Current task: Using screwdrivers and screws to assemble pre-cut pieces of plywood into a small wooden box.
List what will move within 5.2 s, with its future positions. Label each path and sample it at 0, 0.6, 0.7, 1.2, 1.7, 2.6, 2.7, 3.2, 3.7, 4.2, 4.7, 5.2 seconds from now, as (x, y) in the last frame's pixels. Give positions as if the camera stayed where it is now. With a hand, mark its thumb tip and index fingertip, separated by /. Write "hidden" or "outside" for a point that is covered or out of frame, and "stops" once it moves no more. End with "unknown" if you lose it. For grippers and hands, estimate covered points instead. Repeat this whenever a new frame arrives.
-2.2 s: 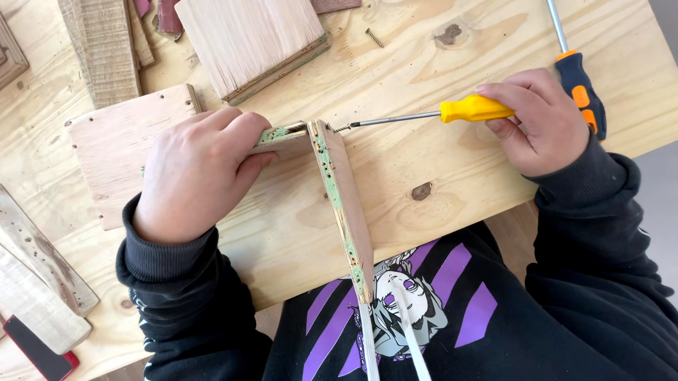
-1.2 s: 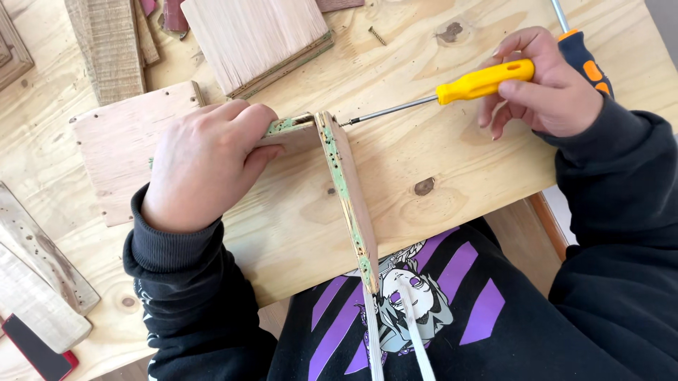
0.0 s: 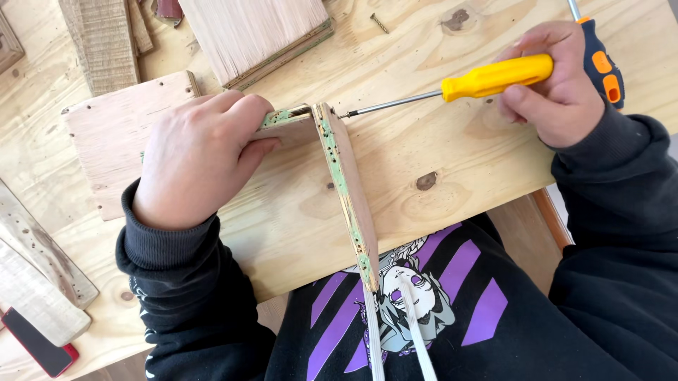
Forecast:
yellow-handled screwdriver: (451, 89) (452, 88) (453, 87) (447, 85) (446, 82) (448, 84) (448, 85) (446, 81) (439, 76) (437, 83) (439, 84) (441, 93)
right hand: (512, 79)/(517, 52) (508, 73)/(514, 57) (506, 79)/(520, 52) (503, 63)/(502, 60) (475, 90)/(510, 45) (510, 69)/(505, 52) (506, 77)/(508, 51) (517, 57)/(505, 47) (501, 38)/(489, 38) (493, 67)/(496, 50) (493, 72)/(498, 51) (481, 86)/(490, 59)

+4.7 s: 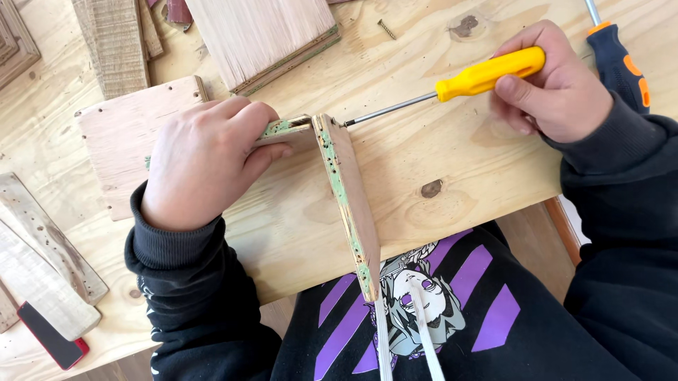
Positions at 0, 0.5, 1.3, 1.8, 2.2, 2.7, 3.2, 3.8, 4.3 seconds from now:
yellow-handled screwdriver: (446, 90) (448, 98) (444, 95) (445, 105) (443, 110) (447, 106) (447, 107) (444, 117) (448, 105)
left hand: (277, 145)/(256, 133) (283, 142)/(254, 134) (282, 142)/(255, 134) (284, 141)/(255, 134) (282, 139)/(253, 134) (284, 138)/(257, 131) (283, 142)/(255, 133) (281, 139)/(243, 138) (284, 137)/(247, 137)
right hand: (501, 79)/(507, 58) (489, 92)/(498, 64) (458, 114)/(478, 92) (456, 120)/(466, 88) (459, 122)/(459, 109) (468, 89)/(477, 92) (469, 117)/(469, 87) (452, 136)/(455, 120) (458, 114)/(455, 82)

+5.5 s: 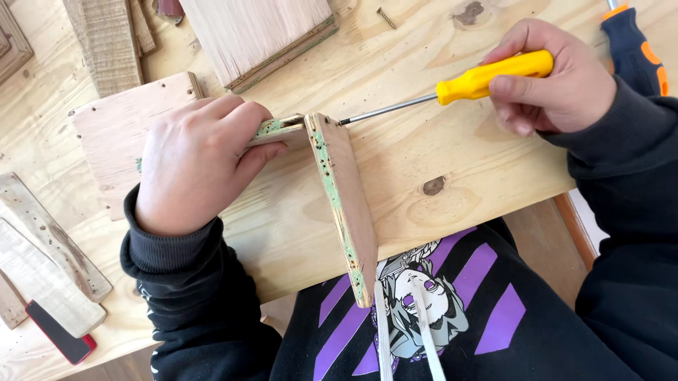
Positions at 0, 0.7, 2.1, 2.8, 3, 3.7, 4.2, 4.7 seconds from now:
yellow-handled screwdriver: (446, 92) (447, 90) (450, 109) (589, 16) (545, 12) (507, 13) stops
navy and orange screwdriver: (618, 17) (618, 17) (618, 17) (618, 17) (618, 17) (543, 115) (498, 138) (500, 112)
right hand: (493, 84)/(493, 64) (507, 76)/(508, 58) (467, 129)/(491, 92) (587, 56)/(595, 24) (549, 67)/(576, 14) (643, 116)/(625, 91) (573, 130)/(558, 117) (604, 119)/(589, 92)

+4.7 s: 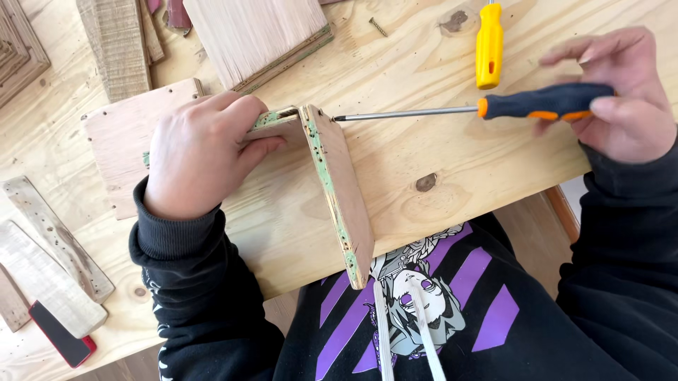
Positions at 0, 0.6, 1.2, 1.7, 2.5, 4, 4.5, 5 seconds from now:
navy and orange screwdriver: (483, 108) (478, 74) (482, 85) (487, 86) (507, 90) (505, 81) (499, 59) (499, 69)
left hand: (277, 139)/(235, 137) (280, 138)/(239, 135) (279, 141)/(242, 134) (280, 141)/(244, 133) (285, 141)/(250, 133) (286, 140)/(250, 131) (286, 138)/(246, 133) (284, 138)/(244, 135)
right hand: (584, 115)/(568, 90) (585, 41)/(575, 27) (592, 41)/(580, 53) (585, 60)/(577, 44) (640, 57)/(609, 55) (635, 35)/(600, 43) (628, 3)/(601, 3) (612, 40)/(602, 8)

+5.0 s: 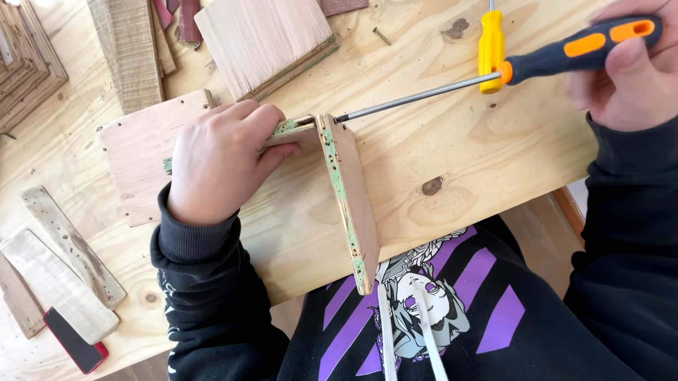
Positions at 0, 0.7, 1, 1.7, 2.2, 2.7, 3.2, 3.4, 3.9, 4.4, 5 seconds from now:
navy and orange screwdriver: (503, 73) (511, 98) (528, 95) (416, 137) stops
L-shaped plywood assembly: (335, 167) (338, 164) (336, 156) (342, 152) (341, 144) (338, 149) (340, 151) (338, 151) (335, 159) stops
small metal screw: (381, 36) (381, 36) (381, 36) (381, 36) (381, 36) (381, 36) (381, 44) (377, 62) (365, 113) (364, 128) (359, 127)
left hand: (293, 144)/(255, 142) (291, 145)/(255, 140) (290, 146)/(255, 137) (295, 133)/(266, 124) (304, 131)/(285, 111) (296, 142)/(274, 125) (295, 143)/(262, 130) (291, 139)/(253, 133) stops
right hand: (614, 41)/(604, 11) (630, 76)/(591, 72) (640, 111)/(607, 102) (375, 47)/(386, 24) (361, 41)/(376, 26) (386, 34)/(396, 11) (383, 41)/(394, 44) (394, 33)/(396, 30) (377, 122)/(378, 119) (379, 103)/(389, 121) (362, 126)/(370, 119)

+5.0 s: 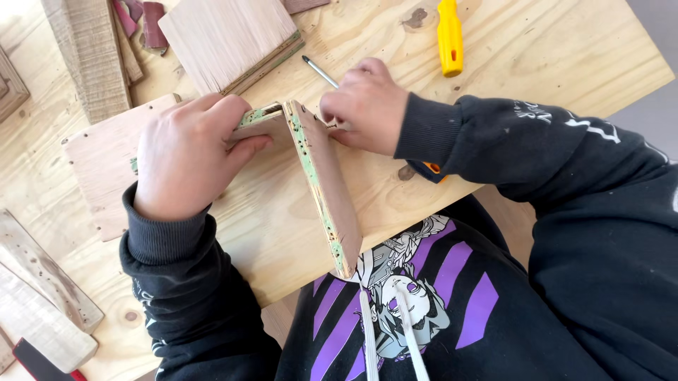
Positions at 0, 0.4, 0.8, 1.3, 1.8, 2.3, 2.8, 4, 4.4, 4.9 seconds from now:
navy and orange screwdriver: (383, 126) (383, 128) (519, 114) (490, 156) (474, 147) (473, 139) (471, 138) (482, 134) (482, 128) (493, 124)
L-shaped plywood assembly: (308, 156) (306, 157) (281, 191) (284, 197) (284, 201) (285, 201) (287, 196) (286, 200) (287, 201) (291, 207)
small metal screw: (315, 117) (313, 119) (303, 141) (300, 150) (300, 150) (302, 150) (300, 147) (299, 151) (298, 153) (304, 161)
small metal screw: (331, 126) (329, 126) (337, 133) (340, 134) (336, 135) (330, 136) (328, 137) (334, 139) (335, 138) (341, 138)
left hand: (260, 142)/(224, 135) (260, 144)/(222, 141) (256, 156)/(226, 153) (244, 173)/(226, 157) (235, 163)/(225, 159) (221, 163)/(224, 158) (247, 164)/(220, 155) (248, 168)/(221, 159) (248, 169)/(220, 161) (239, 170)/(224, 173)
right hand: (333, 125)/(339, 117) (421, 168)/(408, 133) (562, 151)/(580, 131) (591, 168)/(584, 155) (571, 152)/(562, 145) (563, 129)/(558, 122) (546, 156)/(550, 135) (571, 138)/(571, 126) (572, 127)/(569, 118) (591, 113)/(578, 105)

